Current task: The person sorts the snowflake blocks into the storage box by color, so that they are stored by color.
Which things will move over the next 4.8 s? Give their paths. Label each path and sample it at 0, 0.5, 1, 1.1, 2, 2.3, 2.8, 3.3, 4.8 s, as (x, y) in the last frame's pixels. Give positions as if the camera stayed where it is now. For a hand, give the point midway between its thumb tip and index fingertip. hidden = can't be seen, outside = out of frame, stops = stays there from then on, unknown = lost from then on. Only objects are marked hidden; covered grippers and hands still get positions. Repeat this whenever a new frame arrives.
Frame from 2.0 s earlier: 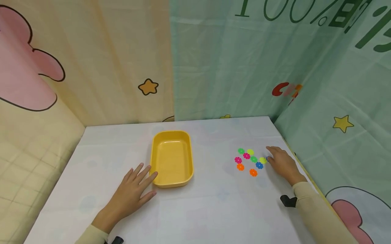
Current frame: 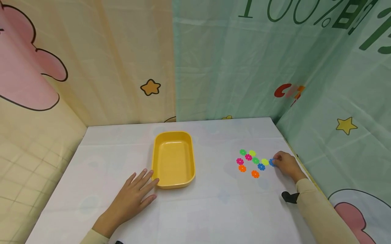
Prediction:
blue snowflake block: (272, 162) (258, 150) (231, 142) (225, 141) (182, 140) (171, 142) (167, 146) stops
right hand: (274, 161) (259, 149) (232, 141) (226, 139) (182, 139) (172, 141) (168, 146) (168, 148) (238, 144)

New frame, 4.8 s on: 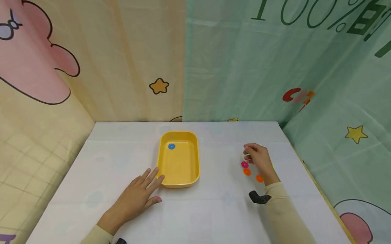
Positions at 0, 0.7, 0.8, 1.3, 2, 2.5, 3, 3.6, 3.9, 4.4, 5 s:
blue snowflake block: (266, 171) (266, 171) (266, 171) (266, 170) (266, 169) (266, 169) (266, 165) (255, 153) (244, 146) (221, 135) (201, 133)
right hand: (244, 147) (273, 169) (271, 170) (267, 173) (267, 173) (268, 172) (267, 165) (259, 153) (247, 144) (223, 134) (202, 131)

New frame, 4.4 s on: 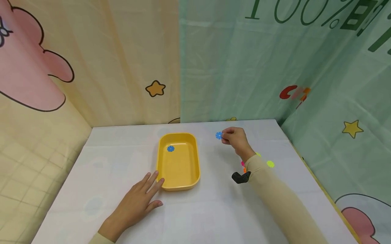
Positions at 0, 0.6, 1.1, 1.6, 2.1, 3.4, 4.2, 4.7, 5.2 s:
blue snowflake block: (219, 136) (199, 134) (187, 135) (182, 139) (176, 144) (177, 149) stops
right hand: (221, 134) (200, 132) (187, 134) (182, 138) (179, 143) (179, 143) (230, 145) (261, 151) (273, 161)

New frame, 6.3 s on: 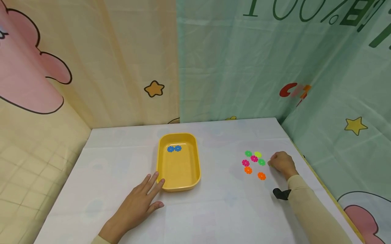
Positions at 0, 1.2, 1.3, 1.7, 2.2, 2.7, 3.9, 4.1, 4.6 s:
yellow snowflake block: (270, 163) (269, 159) (266, 157) (255, 148) (238, 141) (220, 135) (179, 139) (172, 143) (168, 153)
right hand: (271, 164) (270, 157) (268, 155) (256, 146) (239, 138) (221, 132) (180, 138) (174, 141) (170, 152)

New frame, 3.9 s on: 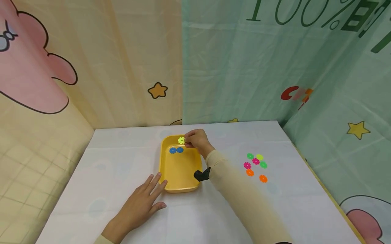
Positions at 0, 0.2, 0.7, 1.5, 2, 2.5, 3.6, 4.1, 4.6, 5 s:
yellow snowflake block: (181, 140) (175, 144) (171, 154) stops
right hand: (183, 139) (176, 142) (172, 153) (174, 154) (176, 142) (218, 137) (264, 153) (261, 155) stops

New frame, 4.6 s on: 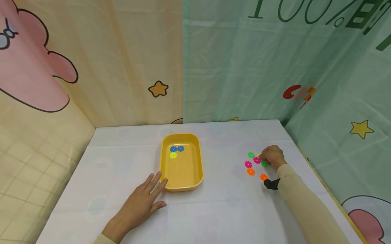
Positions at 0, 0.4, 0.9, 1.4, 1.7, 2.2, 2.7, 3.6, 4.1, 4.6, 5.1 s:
yellow snowflake block: (260, 156) (260, 156) (260, 156) hidden hidden hidden (257, 151) (226, 136) (208, 137) (191, 138) (182, 145)
right hand: (261, 157) (260, 156) (261, 157) (260, 157) (260, 157) (261, 157) (258, 147) (227, 134) (208, 134) (191, 135) (183, 142)

